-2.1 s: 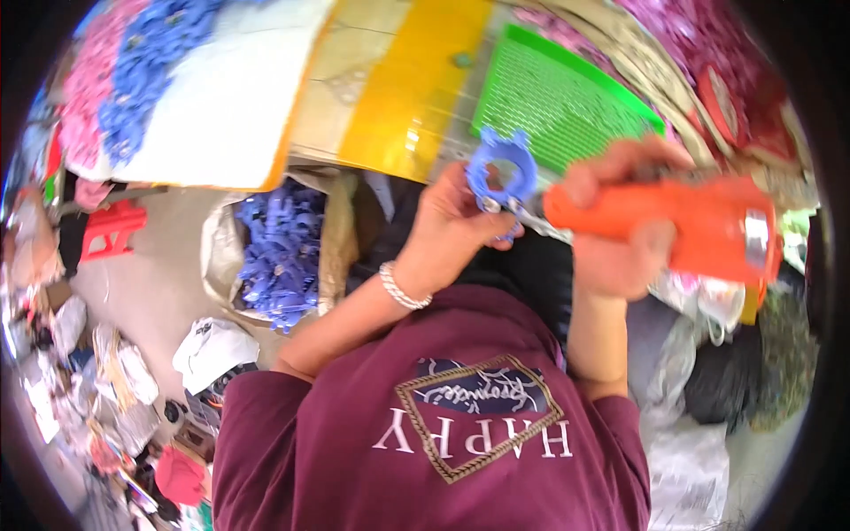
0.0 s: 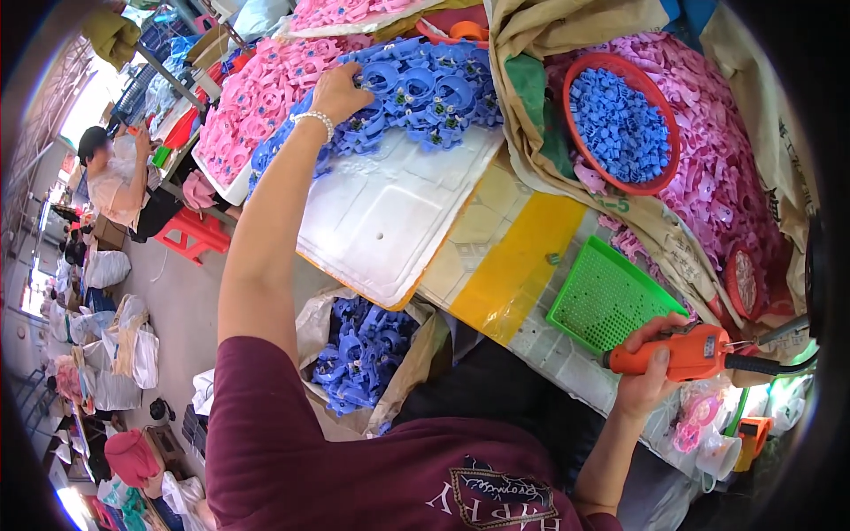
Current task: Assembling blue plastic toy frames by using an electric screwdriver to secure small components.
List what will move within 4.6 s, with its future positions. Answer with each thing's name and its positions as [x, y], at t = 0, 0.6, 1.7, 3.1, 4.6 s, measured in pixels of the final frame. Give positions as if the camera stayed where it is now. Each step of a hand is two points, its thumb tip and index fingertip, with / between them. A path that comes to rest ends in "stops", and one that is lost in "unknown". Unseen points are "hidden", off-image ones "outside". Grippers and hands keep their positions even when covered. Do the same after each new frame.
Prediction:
orange electric screwdriver: [672, 356] [670, 358] [682, 308] [684, 306] [649, 392]
blue plastic toy frame: [372, 82] [383, 98] [544, 347] [558, 350] [562, 348]
left hand: [372, 95]/[362, 69] [390, 123]/[380, 92] [545, 377]/[550, 338] [553, 377]/[555, 344] [560, 375]/[558, 343]
right hand: [663, 347]/[678, 309] [660, 352]/[674, 315] [674, 297]/[673, 271] [678, 291]/[678, 271] [631, 394]/[635, 329]

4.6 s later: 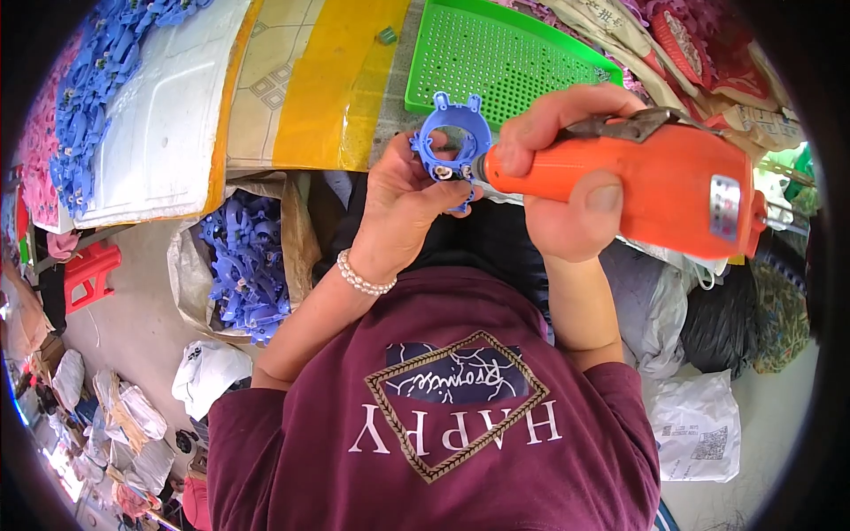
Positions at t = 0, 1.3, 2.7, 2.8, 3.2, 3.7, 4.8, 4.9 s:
orange electric screwdriver: [631, 179] [610, 40] [634, 186] [633, 188] [631, 208] [659, 208] [666, 172] [665, 173]
blue plastic toy frame: [453, 146] [468, 171] [472, 160] [472, 161] [476, 158] [484, 154] [454, 150] [450, 150]
left hand: [465, 183]/[443, 141] [473, 204]/[459, 162] [479, 198]/[469, 170] [479, 200]/[471, 167] [490, 197]/[478, 168] [489, 198]/[475, 161] [456, 204]/[413, 136] [454, 202]/[416, 140]
right hand: [603, 190]/[554, 76] [580, 15]/outside [641, 214]/[581, 69] [640, 215]/[583, 71] [630, 232]/[584, 86] [733, 269]/[657, 90] [703, 186]/[661, 78] [701, 186]/[656, 77]

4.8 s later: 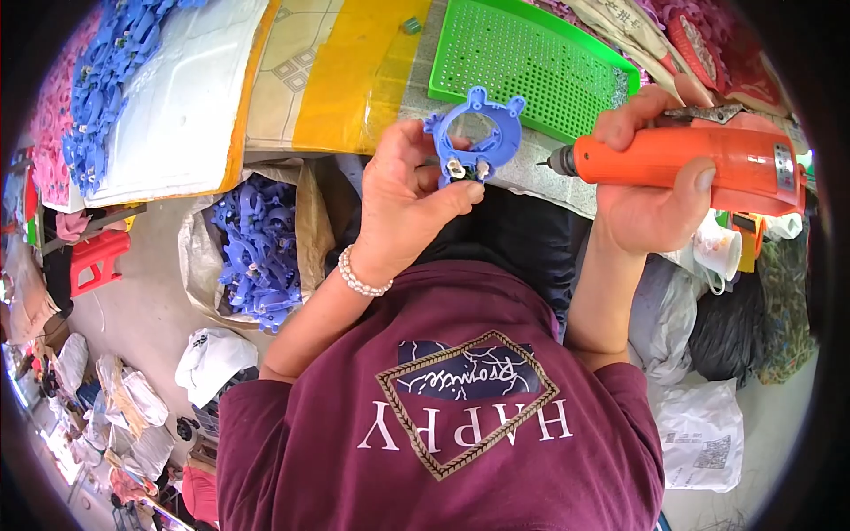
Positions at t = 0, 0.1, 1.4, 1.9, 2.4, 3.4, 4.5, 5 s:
orange electric screwdriver: [684, 162] [684, 163] [656, 158] [647, 145] [653, 154] [658, 164] [687, 130] [706, 76]
blue plastic toy frame: [475, 138] [472, 138] [259, 210] [272, 213] [272, 213] hidden hidden hidden
left hand: [477, 190]/[436, 122] [475, 188]/[439, 126] [263, 232]/[228, 214] [283, 289]/[239, 249] [266, 248]/[233, 215] [249, 211]/[229, 212] [209, 221]/[180, 211] [202, 246]/[200, 244]
right hand: [720, 174]/[679, 73] [718, 174]/[674, 72] [685, 163]/[655, 72] [674, 137]/[648, 62] [682, 150]/[651, 64] [678, 159]/[655, 78] [675, 115]/[675, 64] [659, 59]/[671, 36]

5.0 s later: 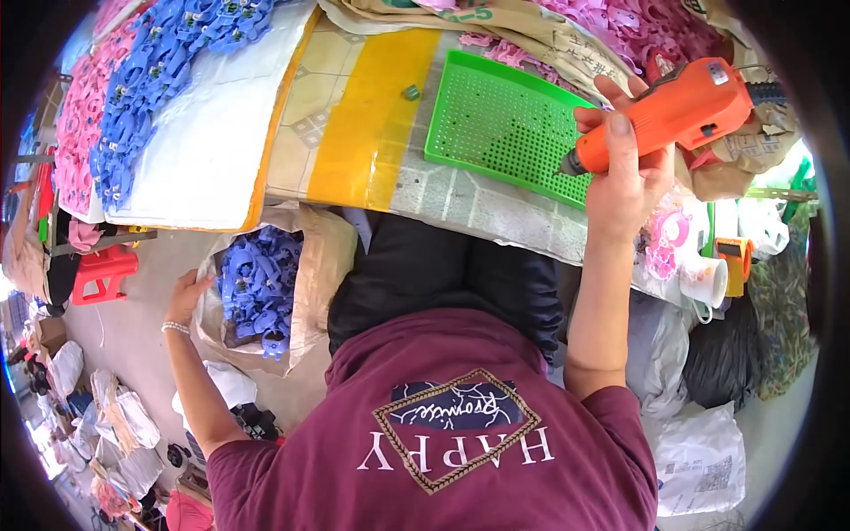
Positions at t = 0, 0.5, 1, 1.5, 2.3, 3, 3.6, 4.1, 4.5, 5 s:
orange electric screwdriver: [663, 117] [656, 85] [661, 73] [652, 63] stops
beige sack of blue parts: [270, 287] [271, 287] [266, 296] [273, 287] [278, 280] [267, 267] [253, 269] [261, 272] [258, 267] [231, 282]
left hand: [213, 280]/[211, 277] [205, 275]/[200, 270] [176, 264]/[171, 266] [177, 276]/[169, 267] [238, 322]/[242, 320] [206, 304]/[218, 299] [216, 321]/[216, 311] [350, 313]/[337, 310] [361, 299]/[357, 303] [356, 284]/[346, 272]
right hand: [617, 111]/[632, 85] [604, 94]/[624, 77] [608, 89]/[630, 80] [614, 138]/[660, 124] [356, 223]/[362, 212] [333, 197]/[345, 196] [313, 182]/[322, 167] [338, 197]/[344, 182] [344, 198]/[345, 190] [357, 274]/[349, 254]

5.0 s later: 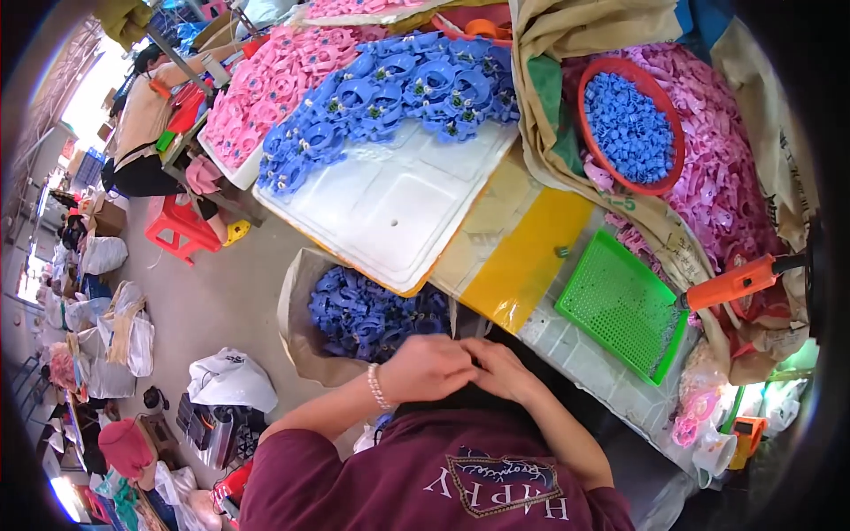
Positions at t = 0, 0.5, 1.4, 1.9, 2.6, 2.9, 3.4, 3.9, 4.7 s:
orange electric screwdriver: [730, 284] [730, 284] [730, 284] [728, 266] [689, 280] [683, 283] [681, 295] [676, 297] [673, 295]
white foam lid: [390, 194] [391, 189] [419, 194] [417, 197] [419, 206] stops
left hand: [465, 374]/[463, 362] [420, 290]/[417, 262] [497, 302]/[496, 293] [504, 294]/[500, 289] [490, 271]/[476, 235] [351, 182]/[342, 164] [334, 128]/[322, 105] [332, 139]/[323, 111] [330, 137]/[328, 112]
right hand: [461, 366]/[459, 348] [493, 403]/[485, 387] [510, 424]/[506, 404] [716, 251]/[739, 256] [678, 262]/[692, 239] [671, 266]/[686, 243] [669, 280]/[683, 257] [665, 283]/[678, 259] [661, 283]/[676, 259]

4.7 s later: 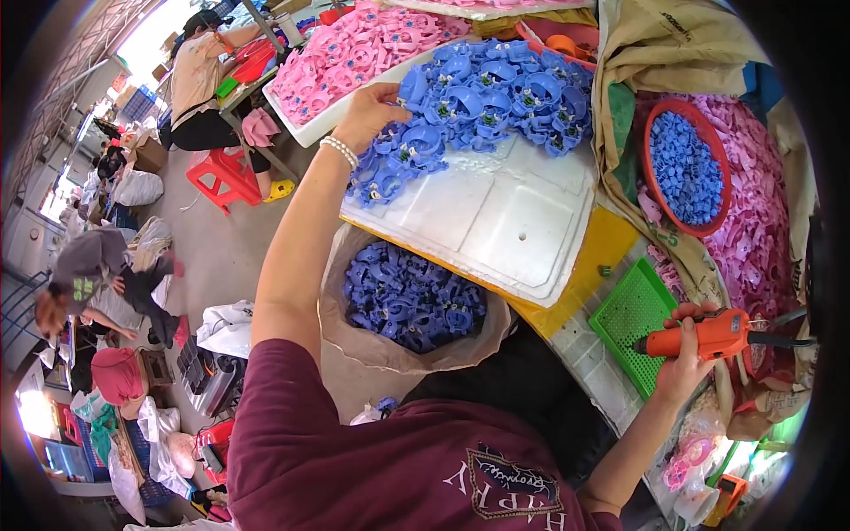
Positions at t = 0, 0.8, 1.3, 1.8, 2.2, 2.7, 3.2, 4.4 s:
orange electric screwdriver: [696, 337] [698, 348] [724, 335] [717, 329] [713, 333] [714, 331] [717, 366] [669, 419]
blue plastic toy frame: [409, 93] [435, 107] [575, 282] [593, 356] [595, 362] [600, 365] stops
left hand: [410, 114]/[410, 90] [422, 136]/[446, 105] [561, 323]/[583, 277] [587, 395]/[599, 358] [592, 390]/[600, 363] stops
right hand: [689, 320]/[706, 302] [689, 331]/[708, 315] [709, 314]/[721, 304] [708, 303]/[713, 296] [716, 309]/[712, 303] [715, 308]/[710, 303] [742, 354]/[729, 327] [679, 431]/[689, 377]

